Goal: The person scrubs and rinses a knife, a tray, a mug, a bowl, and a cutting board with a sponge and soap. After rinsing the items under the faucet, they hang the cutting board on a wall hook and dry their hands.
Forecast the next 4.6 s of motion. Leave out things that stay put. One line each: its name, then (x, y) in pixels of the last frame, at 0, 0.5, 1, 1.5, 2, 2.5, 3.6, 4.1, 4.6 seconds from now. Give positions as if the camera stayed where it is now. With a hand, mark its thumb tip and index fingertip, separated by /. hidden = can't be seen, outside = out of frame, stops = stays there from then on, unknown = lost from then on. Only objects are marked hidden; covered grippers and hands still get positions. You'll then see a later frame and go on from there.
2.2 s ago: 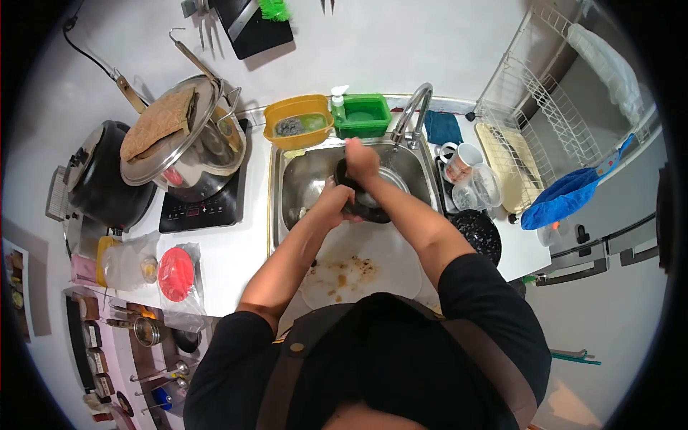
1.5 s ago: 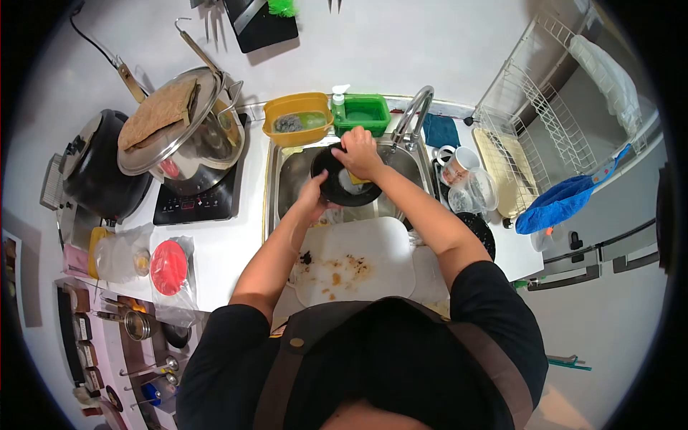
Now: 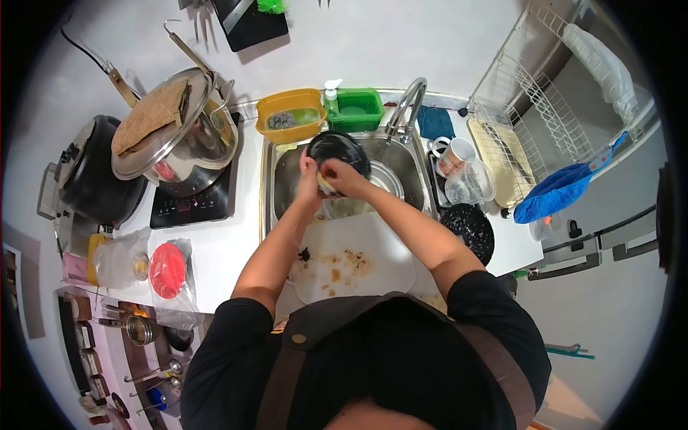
black bowl: (339, 159) (335, 157) (343, 152) (329, 167) (334, 171) (351, 180) (354, 174) (344, 166) (354, 167)
yellow and green sponge: (325, 183) (359, 149) (359, 171) (362, 166) (364, 161) (367, 155) (354, 136) (336, 193) (336, 150)
left hand: (311, 152)/(314, 146) (304, 150)/(312, 137) (312, 143)/(331, 141) (300, 156)/(317, 153) (305, 153)/(319, 150) (304, 152)/(319, 158) (321, 163)/(340, 162) (303, 156)/(326, 151) (316, 156)/(319, 147)
right hand: (331, 174)/(329, 169) (340, 158)/(340, 140) (341, 176)/(356, 153) (349, 152)/(352, 142) (347, 136)/(342, 127) (363, 150)/(344, 149) (344, 148)/(345, 143) (340, 185)/(333, 181) (345, 159)/(344, 154)

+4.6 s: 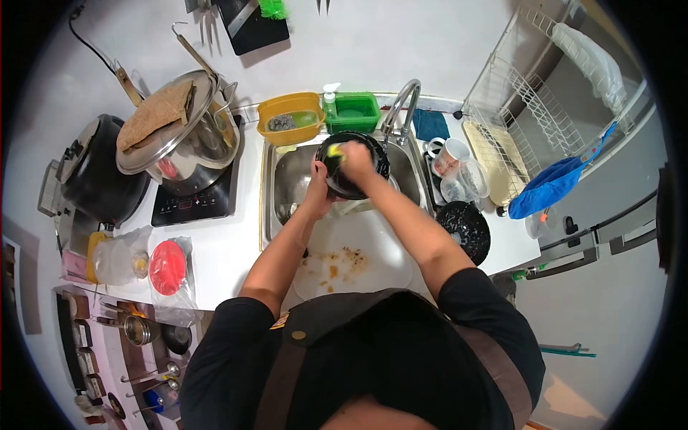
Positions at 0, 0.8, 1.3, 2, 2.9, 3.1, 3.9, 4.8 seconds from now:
black bowl: (351, 166) (350, 158) (352, 169) (354, 170) (345, 164) (337, 163) (328, 161) (353, 176)
yellow and green sponge: (334, 150) (327, 173) (331, 152) (325, 153) (322, 162) (326, 180) (327, 188) (328, 162)
left hand: (315, 154)/(318, 147) (309, 151)/(333, 152) (312, 154)/(335, 156) (314, 159)/(333, 159) (311, 155)/(312, 148) (313, 157)/(312, 147) (300, 157)/(301, 145) (316, 165)/(315, 160)
right hand: (343, 159)/(341, 154) (332, 168)/(327, 163) (335, 155)/(335, 147) (329, 154)/(330, 148) (334, 167)/(332, 161) (336, 177)/(335, 173) (337, 188)/(334, 183) (329, 166)/(331, 160)

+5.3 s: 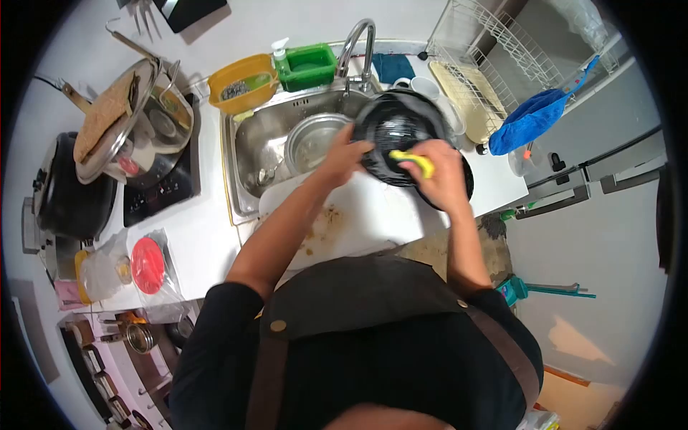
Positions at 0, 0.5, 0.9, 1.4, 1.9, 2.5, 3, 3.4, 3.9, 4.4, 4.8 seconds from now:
black bowl: (401, 135) (448, 175) (443, 166) stops
yellow and green sponge: (415, 162) (468, 189) (446, 172) (251, 82) (249, 85) (249, 85) (249, 85) (249, 85) (249, 85) (244, 87) (249, 102)
white cutting board: (344, 217) (344, 217) (344, 217) (301, 224) (260, 169) (312, 136) (315, 130) (324, 130) (309, 136) (220, 118) (211, 108)
left hand: (368, 144)/(371, 127) (426, 162)/(426, 159) (275, 187)/(273, 188) (252, 229)/(245, 230) (234, 175)/(236, 168) (272, 122)/(276, 119) (265, 147)/(277, 142) (264, 146)/(281, 138) (255, 152)/(273, 149) (219, 144)/(240, 145) (213, 146)/(239, 138)
right hand: (404, 164)/(416, 154) (462, 184)/(470, 185) (439, 170)/(448, 168) (269, 83)/(269, 89) (341, 94)/(344, 95) (312, 107)/(303, 106) (320, 132)/(332, 111) (285, 162)/(277, 144) (341, 95)/(341, 86) (246, 77)/(250, 77) (260, 82)/(257, 77)

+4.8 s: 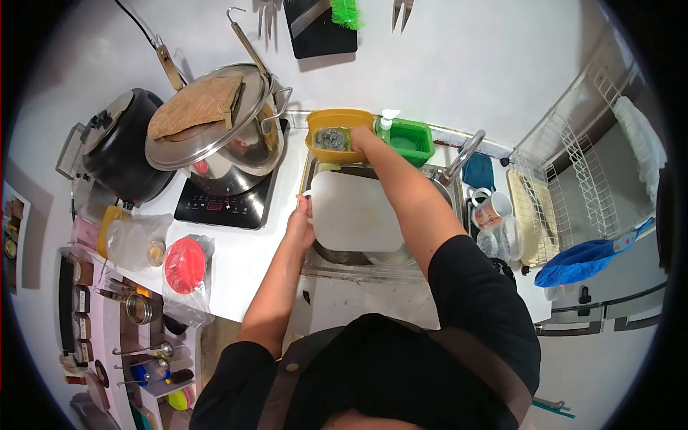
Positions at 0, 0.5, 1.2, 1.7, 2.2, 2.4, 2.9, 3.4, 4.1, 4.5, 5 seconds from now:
yellow and green sponge: (345, 160) (346, 187) (335, 199) (361, 212) (386, 223) (397, 240) (402, 244) (399, 221) (400, 191) (410, 200) (392, 182)
white cutting board: (356, 212) (360, 203) (381, 218) (377, 220) (378, 218) (366, 218) (360, 215) (349, 208) (366, 212) (375, 215) (382, 222)
left hand: (298, 191)/(324, 193) (304, 179)/(326, 178) (321, 190)/(343, 190) (322, 195)/(339, 186) (315, 194)/(334, 183) (309, 198)/(329, 187) (295, 201)/(316, 188) (286, 201)/(306, 185) unknown
right hand: (357, 140)/(355, 133) (344, 200)/(347, 181) (341, 205)/(340, 183) (355, 184)/(361, 186) (354, 187)/(352, 178) (395, 189)/(391, 184) (399, 245)/(398, 243) (393, 212)/(394, 212) (394, 185)/(403, 170) (417, 195)/(423, 182) (381, 185)/(386, 176)

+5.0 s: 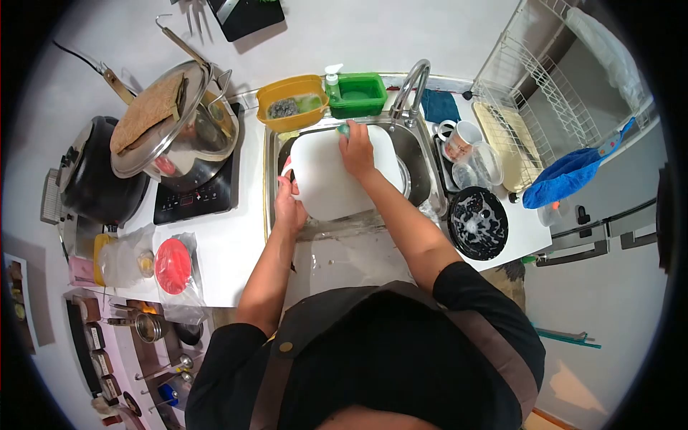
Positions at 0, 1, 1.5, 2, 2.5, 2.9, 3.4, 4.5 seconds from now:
yellow and green sponge: (344, 130) hidden hidden hidden (308, 149) (327, 139) (349, 127) (288, 109)
white cutting board: (344, 172) (329, 169) (339, 174) (348, 160) (352, 162) (351, 162) (343, 167) (329, 173)
left hand: (278, 171)/(294, 156) (263, 172)/(273, 156) (300, 161)/(304, 159) (286, 155)/(298, 159) (287, 162)/(297, 167) (290, 161)/(296, 170) (289, 168)/(291, 174) (274, 165)/(283, 171)
right hand: (337, 138)/(341, 128) (337, 185)/(335, 165) (333, 140)/(329, 128) (304, 151)/(291, 135) (312, 157)/(306, 141) (318, 145)/(310, 132) (345, 131)/(343, 124) (390, 118)/(391, 122)

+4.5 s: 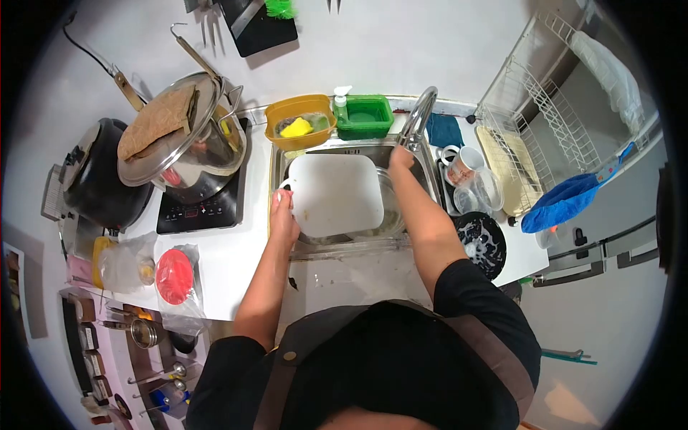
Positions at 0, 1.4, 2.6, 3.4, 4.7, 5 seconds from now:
white cutting board: (334, 195) (365, 196) (372, 191) (377, 178) (366, 183) (369, 192)
left hand: (281, 185)/(289, 191) (302, 183)/(316, 182) (305, 193)/(313, 194) (310, 167)/(327, 175) (315, 154)/(329, 156) (325, 151)/(337, 155)
right hand: (395, 141)/(396, 144) (361, 157)/(353, 155) (407, 167)/(421, 170) (421, 174)/(416, 162) (367, 142)/(358, 147) (353, 148)/(346, 149)

